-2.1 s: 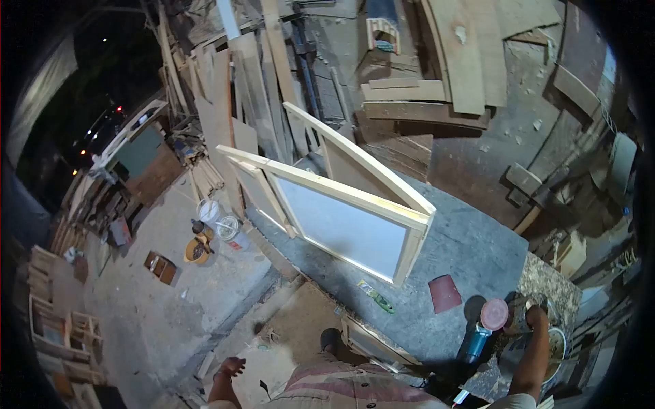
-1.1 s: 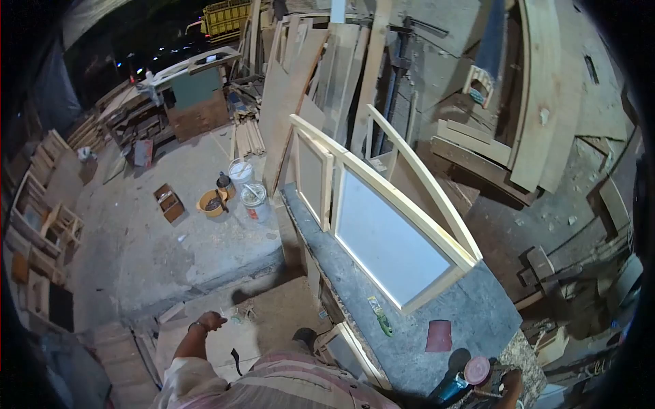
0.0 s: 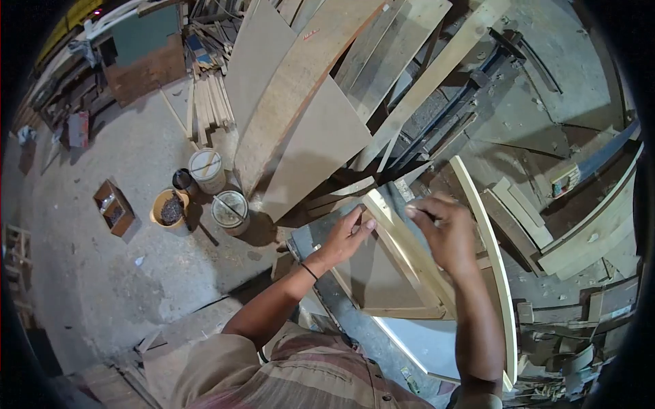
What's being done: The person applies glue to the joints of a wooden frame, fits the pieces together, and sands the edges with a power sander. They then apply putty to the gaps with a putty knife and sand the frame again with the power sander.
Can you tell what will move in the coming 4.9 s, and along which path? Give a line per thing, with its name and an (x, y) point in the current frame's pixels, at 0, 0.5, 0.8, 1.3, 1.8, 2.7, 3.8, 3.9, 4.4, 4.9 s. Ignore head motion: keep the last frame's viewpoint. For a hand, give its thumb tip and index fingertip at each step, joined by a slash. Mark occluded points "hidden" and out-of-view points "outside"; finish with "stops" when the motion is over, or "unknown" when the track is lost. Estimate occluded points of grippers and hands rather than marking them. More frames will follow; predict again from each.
left hand: (374, 220)/(372, 206) (372, 221)/(371, 210) (373, 222)/(370, 217) (372, 221)/(371, 211) (371, 223)/(370, 214) (372, 220)/(371, 213) (373, 220)/(371, 214) (373, 220)/(371, 214) (374, 221)/(372, 215) (360, 226)/(362, 212)
right hand: (413, 215)/(413, 207) (394, 210)/(392, 202) (388, 219)/(390, 202) (383, 227)/(388, 202) (382, 228)/(387, 204) (381, 238)/(392, 207) (383, 233)/(395, 201) (379, 232)/(392, 197) (381, 235)/(389, 204) (385, 239)/(390, 233)

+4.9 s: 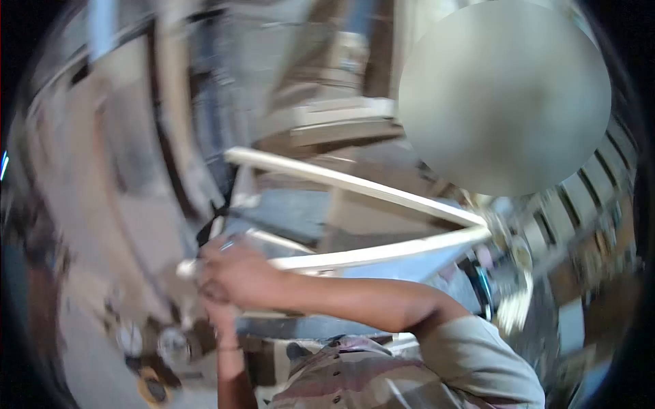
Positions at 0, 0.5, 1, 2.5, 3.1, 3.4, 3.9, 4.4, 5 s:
small white glue bottle: hidden hidden (504, 287) (279, 221) (221, 260) (221, 261) (222, 261) (232, 256) (452, 318)
left hand: (220, 282)/(210, 272) (196, 287)/(178, 280) (272, 347)/(255, 341) (216, 301)/(210, 301) (215, 300)/(208, 300) (215, 301)/(210, 301) (215, 300)/(209, 300) (215, 301)/(208, 300) (236, 347)/(223, 347)
right hand: (215, 292)/(215, 284) (372, 323)/(369, 320) (502, 291)/(502, 291) (266, 234)/(283, 218) (216, 271)/(225, 261) (215, 269)/(225, 260) (218, 270)/(226, 261) (229, 271)/(234, 255) (445, 324)/(452, 305)

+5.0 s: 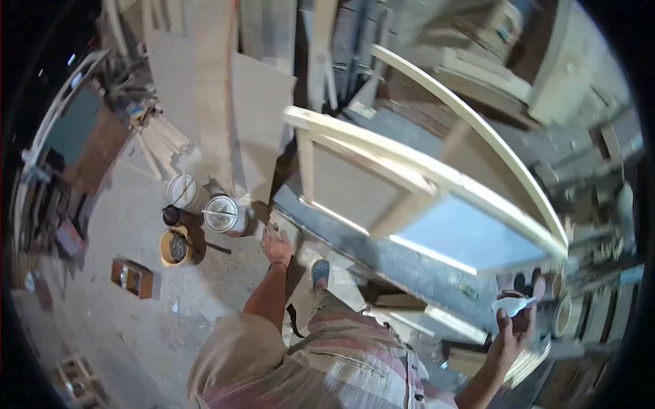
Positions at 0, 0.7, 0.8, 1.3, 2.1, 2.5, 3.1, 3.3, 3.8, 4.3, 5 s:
teal power sander: (527, 310) (527, 310) (527, 310) (527, 310) (527, 310) (527, 310) (520, 308) (516, 302) (527, 321) (554, 346) (525, 318)
small white glue bottle: (511, 305) outside (497, 403) (526, 364) (527, 324) stops
left hand: (284, 233)/(271, 228) (342, 303)/(338, 299) (342, 295)/(340, 289) (348, 300)/(344, 301) (380, 363)/(370, 364) (383, 364)/(375, 365) (375, 372)/(366, 370) (374, 374)/(365, 372) (465, 359)/(460, 350) (536, 372)/(536, 352) (529, 310)/(540, 297)
right hand: (504, 306)/(517, 293) (480, 408)/outside (489, 401)/(494, 403) (523, 363)/(524, 363) (522, 325)/(530, 322) (525, 332)/(527, 328) (511, 323)/(522, 316) (509, 312)/(516, 308) (523, 327)/(518, 323) (555, 347)/(550, 332) (517, 318)/(516, 310)

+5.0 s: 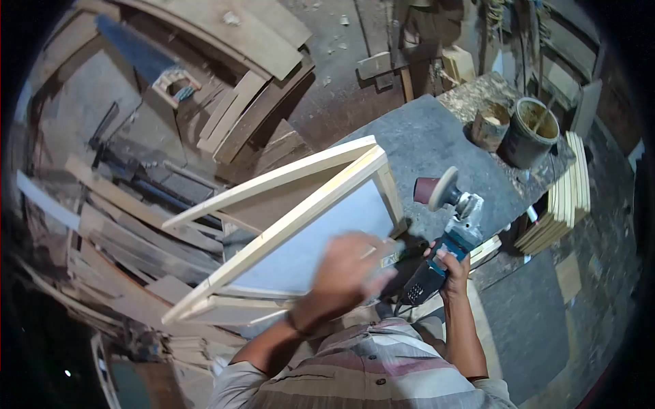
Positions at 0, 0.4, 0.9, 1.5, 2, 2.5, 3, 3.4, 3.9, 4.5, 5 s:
teal power sander: (453, 240) (424, 236) (413, 229) (412, 229) (413, 230) (411, 230) (410, 224) (412, 223) (415, 230) (412, 223) (410, 229)
left hand: (389, 274)/(390, 246) (324, 215)/(307, 202) (322, 214)/(304, 205) (321, 214)/(302, 208) stops
right hand: (441, 253)/(439, 241) (404, 255)/(416, 238) (391, 251)/(403, 231) (391, 248)/(405, 229) (391, 248)/(405, 231) (390, 249)/(404, 229) (390, 247)/(405, 225) (391, 245)/(406, 225) (392, 248)/(406, 232) (388, 246)/(403, 227) (388, 251)/(404, 230)

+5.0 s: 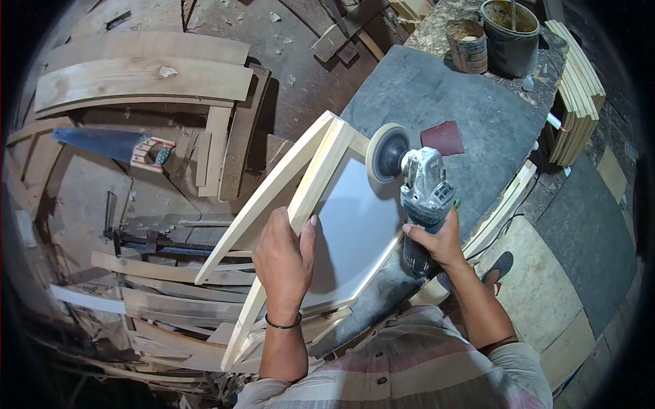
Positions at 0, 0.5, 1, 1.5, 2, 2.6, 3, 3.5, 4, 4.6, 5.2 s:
teal power sander: (424, 194) (432, 204) (461, 213) (447, 212) (446, 218) (446, 218) (439, 221) (433, 222) stops
left hand: (311, 221)/(289, 225) (311, 220)/(289, 223) (311, 222)/(290, 221) (311, 222)/(288, 221) (312, 219)/(290, 221) (307, 210)/(283, 199) stops
right hand: (407, 228)/(418, 197) (414, 232)/(424, 208) (444, 234)/(451, 219) (431, 236)/(439, 219) (430, 239)/(437, 226) (429, 237)/(437, 223) (423, 237)/(428, 229) (415, 239)/(422, 230) stops

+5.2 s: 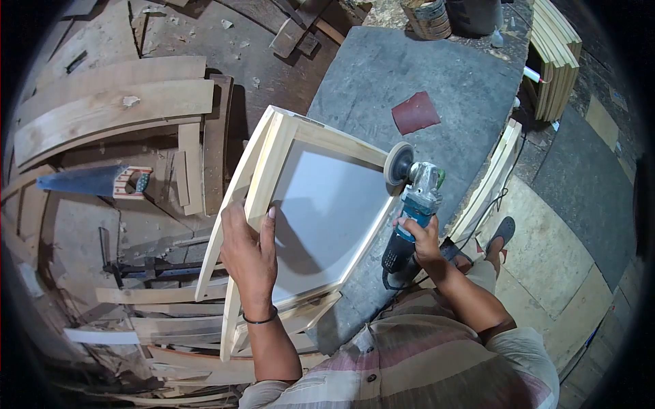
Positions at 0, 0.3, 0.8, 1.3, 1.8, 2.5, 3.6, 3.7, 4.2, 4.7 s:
teal power sander: (419, 201) (416, 202) (415, 201) (417, 202) (417, 201) (412, 202) (405, 198) (403, 198) (410, 196) (440, 201)
left hand: (270, 212)/(247, 205) (271, 211)/(247, 204) (271, 211)/(247, 205) (270, 211)/(246, 204) (270, 212)/(246, 206) (270, 211)/(247, 204) (272, 211)/(247, 206) (271, 211)/(246, 206) (271, 210)/(246, 206) (293, 218)/(263, 192)
right hand: (405, 220)/(406, 211) (403, 220)/(404, 212) (403, 220)/(404, 212) (404, 221)/(404, 214) (402, 221)/(404, 212) (398, 223)/(404, 209) (388, 223)/(393, 204) (385, 224)/(389, 204) (394, 219)/(400, 201) (424, 221)/(431, 207)

